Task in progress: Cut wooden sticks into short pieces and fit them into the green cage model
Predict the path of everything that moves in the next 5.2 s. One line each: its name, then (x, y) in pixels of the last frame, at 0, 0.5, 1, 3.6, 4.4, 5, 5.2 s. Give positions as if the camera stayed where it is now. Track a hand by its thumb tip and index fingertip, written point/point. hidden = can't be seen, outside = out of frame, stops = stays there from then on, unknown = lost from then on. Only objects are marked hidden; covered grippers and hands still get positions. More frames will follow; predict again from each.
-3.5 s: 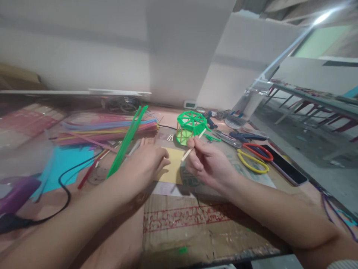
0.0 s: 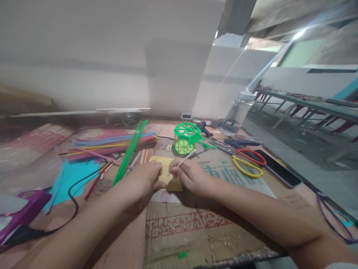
long wooden stick: (186, 158) (193, 152) (188, 155) (185, 147) (184, 150) (218, 146) (219, 148)
right hand: (171, 169)/(170, 175) (190, 146)/(190, 153) (186, 150)/(186, 156) (182, 145)/(182, 149) (181, 149)/(181, 154) (205, 156)/(205, 157) (223, 145)/(224, 137)

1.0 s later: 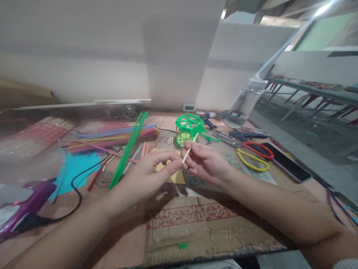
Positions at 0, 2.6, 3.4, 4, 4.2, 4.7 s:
long wooden stick: (190, 148) (186, 140) (185, 143) (223, 138) (224, 141) (206, 149)
right hand: (187, 143)/(188, 149) (184, 137)/(183, 141) (182, 142)/(182, 147) (209, 149)/(208, 150) (229, 138)/(230, 128) (214, 151)/(206, 150)

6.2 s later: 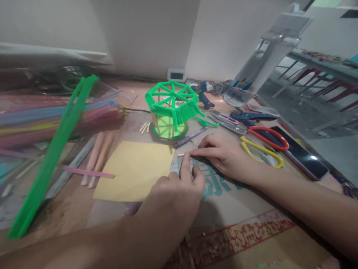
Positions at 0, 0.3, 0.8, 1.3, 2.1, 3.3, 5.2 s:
purple pen: (191, 137) (191, 137) (191, 137) (191, 137) (191, 137) (240, 152) (233, 151)
right hand: (202, 153)/(189, 154) (202, 155)/(189, 155) (203, 153)/(190, 155) (203, 153)/(189, 155) (203, 154)/(190, 156) (208, 144)/(211, 145) (192, 149)/(206, 151)

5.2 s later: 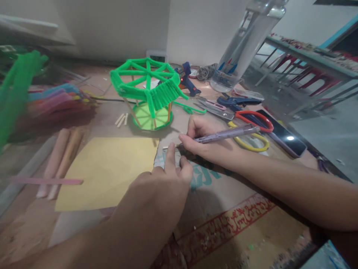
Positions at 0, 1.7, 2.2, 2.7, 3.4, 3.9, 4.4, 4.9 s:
long wooden stick: (177, 146) (178, 146) hidden hidden (191, 144) stops
purple pen: (221, 136) (221, 138) (221, 138) (249, 102) (311, 68) (244, 93) (234, 99) (235, 99)
right hand: (177, 138)/(193, 140) (177, 140)/(192, 142) (177, 140)/(192, 142) (195, 106)/(210, 119) unknown

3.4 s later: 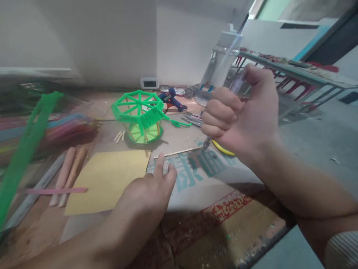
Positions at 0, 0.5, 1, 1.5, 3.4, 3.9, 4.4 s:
long wooden stick: (178, 152) (178, 152) (177, 152) (177, 153) (168, 154) stops
purple pen: (227, 105) (208, 113) (205, 116) (204, 117) (198, 145) stops
left hand: (153, 184)/(167, 168) (152, 184)/(166, 167) (151, 185)/(166, 167) (154, 187)/(165, 167) (158, 183)/(170, 168) (162, 181)/(172, 168) (159, 181)/(170, 168)
right hand: (262, 35)/(247, 106) (229, 73)/(217, 115) (220, 83)/(213, 119) (223, 82)/(211, 119) (167, 148)/(179, 149) stops

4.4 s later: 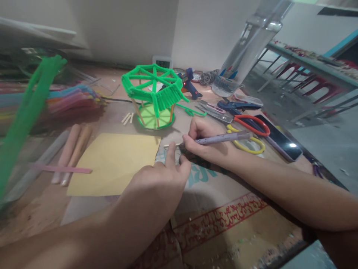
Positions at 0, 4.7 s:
long wooden stick: (178, 144) (198, 141)
purple pen: (219, 138) (219, 128)
scissors with red and yellow handles: (236, 124) (240, 133)
left hand: (168, 172)/(180, 159) (169, 143)/(170, 147)
right hand: (181, 138)/(195, 141) (211, 105)/(201, 93)

